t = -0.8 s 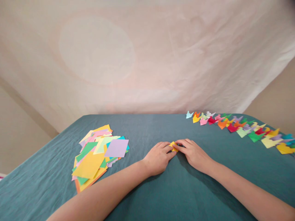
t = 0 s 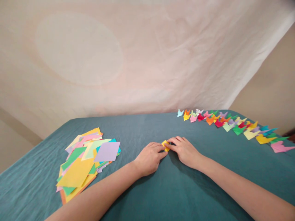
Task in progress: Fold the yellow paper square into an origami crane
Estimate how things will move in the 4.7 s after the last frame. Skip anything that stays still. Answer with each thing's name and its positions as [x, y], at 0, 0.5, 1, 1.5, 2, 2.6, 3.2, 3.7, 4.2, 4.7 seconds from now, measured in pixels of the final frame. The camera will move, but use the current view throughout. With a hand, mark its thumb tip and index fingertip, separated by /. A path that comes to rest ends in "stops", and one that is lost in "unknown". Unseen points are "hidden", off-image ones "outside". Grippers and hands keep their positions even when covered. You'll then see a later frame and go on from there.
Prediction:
left hand: [163, 158]/[169, 155] [162, 154]/[171, 149] [163, 155]/[171, 151] [165, 157]/[169, 154] [161, 154]/[168, 149] [166, 154]/[166, 140] [163, 152]/[166, 139] [164, 151]/[167, 145] [165, 151]/[163, 151] [164, 150]/[164, 147]
right hand: [174, 149]/[163, 145] [173, 149]/[164, 145] [175, 149]/[163, 145] [175, 149]/[163, 146] [171, 147]/[166, 142] [168, 151]/[167, 145] [168, 152]/[168, 153] [168, 152]/[169, 154] [169, 150]/[169, 154] [172, 149]/[172, 153]

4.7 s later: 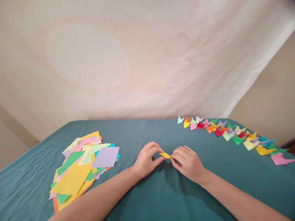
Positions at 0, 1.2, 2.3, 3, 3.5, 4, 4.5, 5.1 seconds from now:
left hand: [164, 157]/[165, 154] [165, 163]/[163, 163] [164, 160]/[163, 162] [164, 159]/[163, 162] [164, 161]/[165, 161] [173, 179]/[168, 164] [172, 180]/[168, 163] [166, 175]/[167, 161]
right hand: [173, 157]/[172, 161] [170, 163]/[170, 165] [169, 161]/[171, 159] [169, 162]/[170, 163] [169, 159]/[170, 162] [169, 159]/[171, 162] [176, 160]/[167, 159] [177, 170]/[166, 162]

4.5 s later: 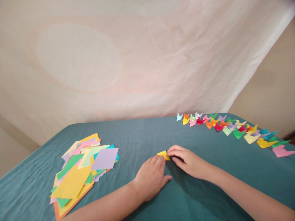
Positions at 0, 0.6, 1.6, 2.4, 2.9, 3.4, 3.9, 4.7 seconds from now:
left hand: [172, 179]/[167, 162] [166, 174]/[167, 160] [161, 168]/[167, 160] [157, 167]/[164, 160] [158, 167]/[164, 161] [158, 166]/[164, 161] [161, 158]/[161, 156] [161, 156]/[160, 157]
right hand: [175, 159]/[166, 158] [177, 169]/[165, 161] [178, 168]/[165, 161] [177, 167]/[166, 161] stops

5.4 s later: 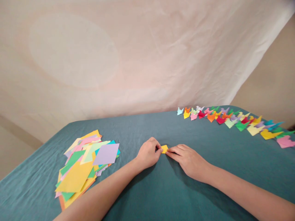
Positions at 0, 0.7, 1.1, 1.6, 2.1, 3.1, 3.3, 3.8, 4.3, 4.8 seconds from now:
left hand: [161, 150]/[161, 151] [161, 149]/[161, 150] [161, 150]/[162, 148] [161, 150]/[162, 148] [161, 150]/[162, 149] [161, 158]/[165, 154] [161, 157]/[164, 154] [159, 157]/[159, 157] [161, 157]/[164, 154] [159, 157]/[163, 152]
right hand: [175, 160]/[165, 155] [173, 159]/[165, 156] [174, 159]/[165, 156] [175, 159]/[167, 157] [179, 153]/[167, 152] [172, 158]/[161, 154] [173, 158]/[162, 153] stops

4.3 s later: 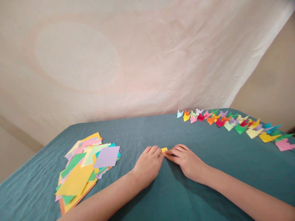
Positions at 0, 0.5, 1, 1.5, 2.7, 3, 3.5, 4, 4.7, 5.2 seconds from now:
small folded yellow origami paper: [165, 150] [164, 152] [165, 152] [165, 155] [170, 158] stops
left hand: [162, 159]/[164, 157] [160, 159]/[163, 155] [160, 159]/[162, 156] [163, 159]/[162, 157] [165, 162]/[172, 158] [166, 161]/[173, 156] [164, 161]/[168, 161] [164, 162]/[169, 162] [166, 161]/[168, 162] [167, 167]/[172, 160]
right hand: [173, 161]/[162, 156] [175, 161]/[166, 159] [178, 154]/[166, 155] [165, 150]/[159, 147] [180, 160]/[175, 160] [179, 161]/[172, 159] [176, 161]/[173, 163] [174, 158]/[174, 163] [173, 156]/[174, 160] [173, 156]/[174, 159]

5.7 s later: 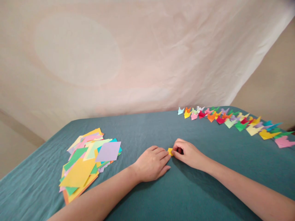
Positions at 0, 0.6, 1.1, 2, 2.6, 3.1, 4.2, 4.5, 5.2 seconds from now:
small folded yellow origami paper: [171, 152] [170, 151] [170, 151] [169, 152] [166, 145] stops
left hand: [171, 169]/[172, 158] [171, 168]/[172, 159] [171, 167]/[172, 159] [167, 157]/[167, 156] [162, 150]/[165, 148] [161, 152]/[165, 149] [161, 152]/[166, 149] [157, 151]/[165, 149] [156, 150]/[164, 148]
right hand: [174, 152]/[175, 154] [174, 151]/[175, 154] [173, 151]/[174, 153] [171, 150]/[173, 150] [166, 141]/[167, 143] [173, 147]/[164, 146] [174, 151]/[165, 149] stops

